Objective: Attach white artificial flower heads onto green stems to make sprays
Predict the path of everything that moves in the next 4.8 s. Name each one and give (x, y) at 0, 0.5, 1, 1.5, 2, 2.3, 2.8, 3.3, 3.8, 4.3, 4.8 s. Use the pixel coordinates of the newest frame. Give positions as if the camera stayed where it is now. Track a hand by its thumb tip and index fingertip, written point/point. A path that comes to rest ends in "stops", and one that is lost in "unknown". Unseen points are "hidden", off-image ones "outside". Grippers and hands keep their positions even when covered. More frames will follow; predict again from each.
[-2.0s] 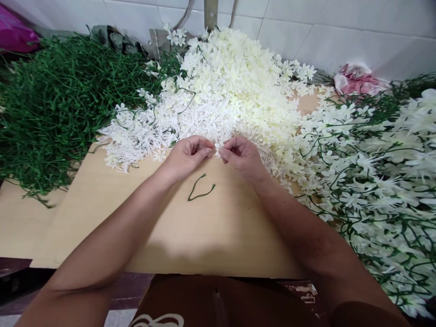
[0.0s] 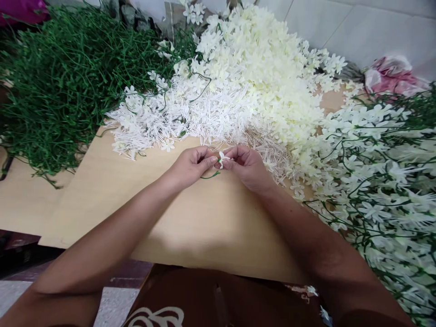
green forked stem: (206, 176) (205, 179) (203, 180) (203, 178) (191, 183) stops
white flower head: (222, 160) (218, 164) (221, 160) (215, 164) (217, 176) stops
white flower head: hidden hidden hidden hidden hidden hidden (247, 99) (233, 128) (231, 138) (229, 144) (225, 153)
left hand: (225, 160)/(214, 165) (218, 164)/(211, 168) (226, 165)/(212, 170) (223, 167)/(210, 174) (200, 154)/(202, 160) (220, 131)/(222, 132) (248, 100)/(249, 102) (241, 126)/(227, 128) (238, 134)/(226, 137) (236, 143)/(227, 140) (222, 155)/(216, 158)
right hand: (219, 163)/(226, 163) (212, 168)/(223, 168) (217, 162)/(224, 161) (210, 170)/(222, 166) (230, 142)/(227, 144) (257, 137)/(258, 138) (269, 131)/(266, 132) (241, 137)/(243, 138) (227, 143)/(232, 143) (230, 144)/(232, 149) (229, 149)/(235, 154)

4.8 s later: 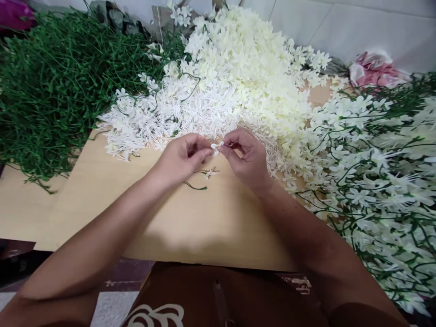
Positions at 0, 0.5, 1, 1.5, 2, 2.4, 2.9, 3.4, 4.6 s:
green forked stem: (189, 184) (205, 177) (200, 183) (197, 171) (196, 170) (195, 170) (196, 171) (193, 168) hidden
white flower head: (210, 173) (217, 166) (222, 184) (220, 174) (220, 172) (218, 174) (219, 171) (222, 168) hidden
white flower head: (216, 148) (217, 154) (220, 151) (216, 153) (214, 154) (211, 157) (212, 155) (214, 152) hidden
left hand: (213, 151)/(208, 154) (200, 172)/(200, 176) (212, 164)/(209, 168) (217, 156)/(208, 159) (215, 152)/(206, 159) (214, 155)/(204, 157) (214, 155)/(204, 157) (216, 147)/(205, 162) (213, 150)/(215, 162)
right hand: (219, 144)/(226, 149) (214, 157)/(219, 156) (218, 154)/(219, 153) (216, 152)/(221, 156) (210, 155)/(218, 156) (206, 157)/(217, 159) (203, 155)/(216, 157) (210, 151)/(217, 153) (243, 103)/(246, 89)

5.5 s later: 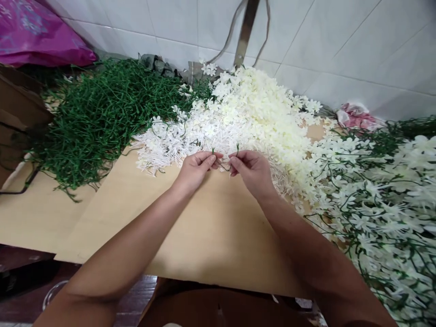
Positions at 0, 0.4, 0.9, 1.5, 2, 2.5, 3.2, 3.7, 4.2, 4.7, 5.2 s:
green forked stem: (226, 167) (226, 185) (224, 194) (233, 193) stops
thin white stamen: hidden hidden hidden (247, 164) (283, 155) (338, 142) (256, 161) (251, 164) (250, 167) hidden hidden
left hand: (222, 155)/(221, 157) (231, 169)/(226, 170) (228, 178)/(227, 178) (240, 171)/(239, 165) (235, 179)/(234, 185) (270, 161)/(270, 164) (248, 163)/(240, 161) (235, 163)/(234, 160) (243, 167)/(240, 164) (250, 169)/(242, 166) (250, 168)/(239, 167)
right hand: (228, 155)/(229, 159) (248, 189)/(247, 189) (248, 165)/(246, 164) (252, 164)/(254, 166) (243, 181)/(239, 184) (329, 142)/(331, 149) (254, 166)/(259, 165) (254, 165)/(257, 168) (248, 168)/(251, 170) (248, 169)/(252, 171) (249, 171)/(252, 176)

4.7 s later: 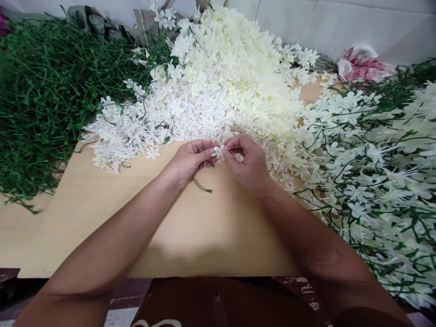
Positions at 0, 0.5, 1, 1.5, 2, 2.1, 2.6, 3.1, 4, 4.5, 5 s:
green forked stem: (199, 185) (199, 185) (199, 185) (199, 185) (195, 181) (200, 180) (200, 180) (199, 183) (195, 188) (193, 190) (199, 195)
white flower head: (219, 153) (219, 151) (218, 147) (217, 154) (219, 155) (214, 160) (220, 154) (217, 160) (215, 166) (212, 165) (211, 166)
left hand: (225, 151)/(217, 149) (225, 150)/(214, 150) (224, 151)/(213, 147) (228, 151)/(217, 155) (201, 161)/(204, 159) (198, 159)/(203, 162) (214, 157)/(212, 158) (213, 162)/(212, 162) (217, 161)/(207, 171) (217, 161)/(205, 170) (192, 168)/(201, 172)
right hand: (223, 151)/(228, 153) (224, 153)/(228, 159) (223, 154)/(224, 159) (219, 155)/(224, 154) (213, 159)/(222, 159) (211, 165)/(219, 163) (217, 156)/(223, 157) (214, 163)/(225, 165) (215, 165)/(222, 168) (205, 165)/(219, 165) (213, 163)/(219, 170)

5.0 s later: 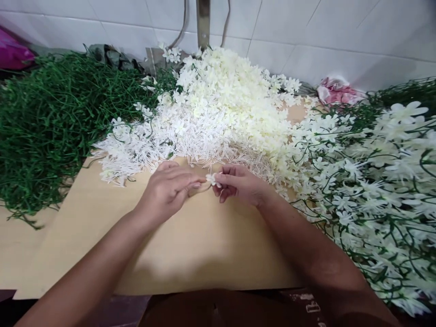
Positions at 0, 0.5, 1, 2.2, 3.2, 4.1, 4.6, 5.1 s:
green forked stem: (200, 208) (206, 214) (206, 214) (206, 214) (206, 214) (206, 214) (202, 217) (201, 227)
white flower head: (213, 180) (222, 188) (222, 188) (222, 188) hidden hidden (212, 192) (204, 200)
white flower head: hidden hidden hidden (220, 163) (203, 192) (222, 202) (212, 209) (199, 205)
left hand: (196, 182)/(204, 185) (205, 173)/(208, 174) (240, 125)/(242, 127) (225, 160)/(221, 157) (201, 192)/(199, 194) (197, 196)/(193, 197) (193, 201)/(188, 206) (188, 206)/(175, 204)
right hand: (215, 178)/(220, 184) (248, 148)/(246, 147) (257, 138)/(264, 139) (225, 161)/(224, 167) (196, 196)/(208, 190) (221, 205)/(226, 199) (207, 216)/(215, 209) (194, 211)/(206, 202)

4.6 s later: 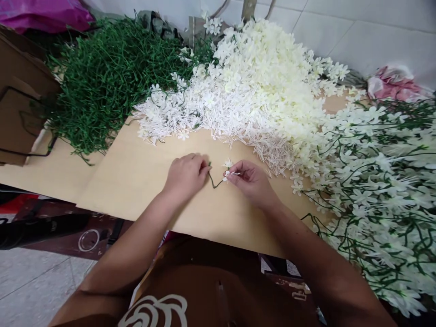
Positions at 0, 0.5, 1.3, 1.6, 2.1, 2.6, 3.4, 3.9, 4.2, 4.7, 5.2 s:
green forked stem: (214, 186) (211, 194) (222, 201) (217, 199) (203, 205) (203, 204) (201, 199) (200, 193) (198, 191) (198, 194) (205, 198)
white flower head: (228, 164) (219, 170) hidden hidden (211, 212) (212, 210) (208, 204) (208, 198) (204, 195) (204, 199) (212, 202)
white flower head: (227, 174) (218, 166) (222, 182) (228, 180) (224, 175) (223, 181) (224, 176) (226, 169) (228, 171) (227, 174) (226, 176)
left hand: (210, 168)/(205, 172) (205, 171)/(193, 168) (213, 180)/(218, 182) (218, 179)/(218, 187) (222, 177)/(221, 188) (221, 182)/(218, 192) (225, 179)/(217, 189) (231, 172)/(221, 181) (230, 172)/(223, 180) (224, 176)/(218, 185) (221, 178)/(218, 188)
right hand: (222, 178)/(230, 176) (214, 167)/(223, 167) (220, 181)/(227, 182) (224, 181)/(233, 179) (222, 174)/(229, 179) (218, 186)/(231, 184) (220, 179)/(231, 179) (223, 168)/(229, 175) (226, 171)/(227, 172) (224, 175)/(228, 177) (216, 179)/(227, 179)

